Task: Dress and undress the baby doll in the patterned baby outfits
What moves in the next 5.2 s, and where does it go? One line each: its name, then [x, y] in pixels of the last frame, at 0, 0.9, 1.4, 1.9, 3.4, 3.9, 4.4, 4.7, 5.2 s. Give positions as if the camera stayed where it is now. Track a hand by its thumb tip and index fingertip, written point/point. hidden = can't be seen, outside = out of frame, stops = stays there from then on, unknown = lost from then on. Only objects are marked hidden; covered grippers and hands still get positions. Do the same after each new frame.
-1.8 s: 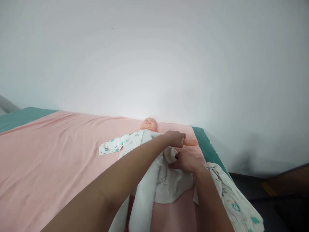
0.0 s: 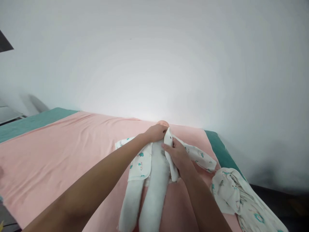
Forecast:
patterned baby shirt: [159, 152] [151, 155] [147, 158] [154, 157] [153, 156] [158, 149] [160, 150] stops
left hand: [167, 134]/[167, 136] [149, 135]/[153, 131] [126, 176]/[132, 170] [131, 185]/[135, 180] [134, 151]/[140, 151] [145, 135]/[150, 136] [124, 133]/[127, 131] [124, 133]/[126, 131] [120, 135]/[121, 133]
right hand: [163, 144]/[162, 140] [156, 146]/[155, 147] [156, 159]/[158, 144] [176, 188]/[177, 173] [186, 165]/[181, 160] unknown

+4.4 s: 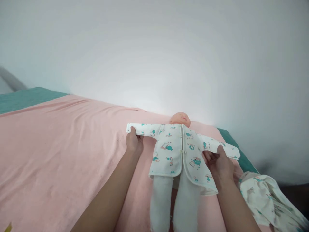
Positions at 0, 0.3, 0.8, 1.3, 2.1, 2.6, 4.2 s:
patterned baby shirt: [180, 150] [181, 150] [180, 151] [181, 151] [179, 154] [193, 168] hidden
left hand: [133, 126]/[136, 124] [132, 126]/[134, 123] [127, 128]/[128, 126] [137, 127]/[137, 121] [170, 155]/[171, 140] [172, 182]/[175, 161] [144, 179]/[135, 193]
right hand: [219, 146]/[216, 145] [217, 146]/[216, 145] [227, 151]/[231, 151] unknown

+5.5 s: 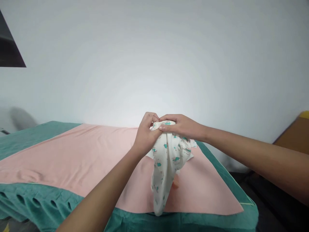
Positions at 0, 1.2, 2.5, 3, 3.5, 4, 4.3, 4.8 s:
patterned baby pants: [168, 158] [166, 158] [161, 164] [161, 164] [169, 182] [169, 189] [169, 180] [170, 164]
left hand: [164, 125]/[159, 127] [172, 138]/[171, 134] [163, 140]/[169, 144] [162, 141]/[167, 142] [172, 168]/[174, 168] [176, 179]/[178, 177] [175, 164]/[177, 167] [176, 146]/[176, 146]
right hand: [160, 127]/[158, 125] [161, 121]/[165, 130] [167, 136]/[167, 138] [163, 152]/[161, 150] [176, 171]/[173, 168] [179, 174]/[173, 170] [185, 176]/[177, 163] [181, 149]/[179, 148]

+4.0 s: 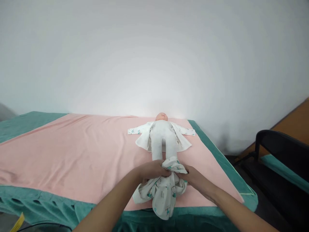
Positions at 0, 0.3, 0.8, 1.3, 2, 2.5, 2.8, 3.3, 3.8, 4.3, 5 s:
patterned baby pants: [164, 186] [164, 175] [166, 155] [167, 151] [166, 152] [163, 152] [163, 152] [164, 149] stops
left hand: [172, 175]/[175, 173] [171, 159]/[174, 161] [173, 137]/[173, 136] [170, 135]/[167, 136] [169, 139]/[167, 139] [158, 131]/[158, 132] [157, 130]/[157, 134] [164, 135]/[163, 135] [160, 133]/[163, 133] [164, 138]/[164, 138] [156, 131]/[160, 130]
right hand: [176, 170]/[169, 164] [182, 171]/[173, 156] [178, 139]/[176, 138] [177, 136]/[177, 134] [176, 133]/[176, 132] [165, 135]/[162, 133] [157, 138]/[160, 138] [162, 129]/[161, 132] [163, 127]/[160, 128] [162, 125]/[161, 127] [160, 137]/[158, 137]

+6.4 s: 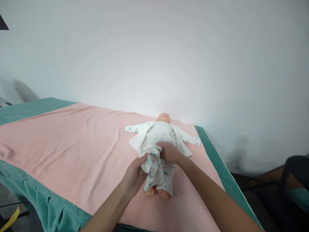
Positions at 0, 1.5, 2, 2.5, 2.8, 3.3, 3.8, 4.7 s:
patterned baby pants: [158, 170] [158, 181] [155, 169] [155, 163] [155, 159] [158, 156] stops
left hand: [148, 153]/[154, 156] [147, 183]/[151, 184] [142, 154]/[145, 152] [142, 150]/[146, 147] [141, 139]/[146, 143] [159, 146]/[159, 146] [158, 141]/[155, 144] [148, 130]/[146, 134]
right hand: [157, 153]/[157, 154] [159, 161]/[157, 162] [160, 157]/[157, 157] [162, 147]/[159, 148] [158, 138]/[156, 143] [162, 138]/[164, 142] [160, 136]/[162, 136] [176, 130]/[179, 132]

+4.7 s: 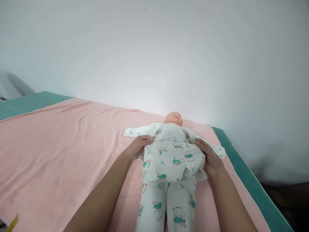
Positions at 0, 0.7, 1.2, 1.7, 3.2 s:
left hand: [154, 140]/[151, 144] [163, 141]/[159, 142] [156, 135]/[152, 137] [152, 149]/[152, 148] unknown
right hand: [195, 142]/[197, 143] [182, 142]/[184, 142] [191, 140]/[192, 142] [190, 156]/[193, 157] [185, 150]/[182, 143]

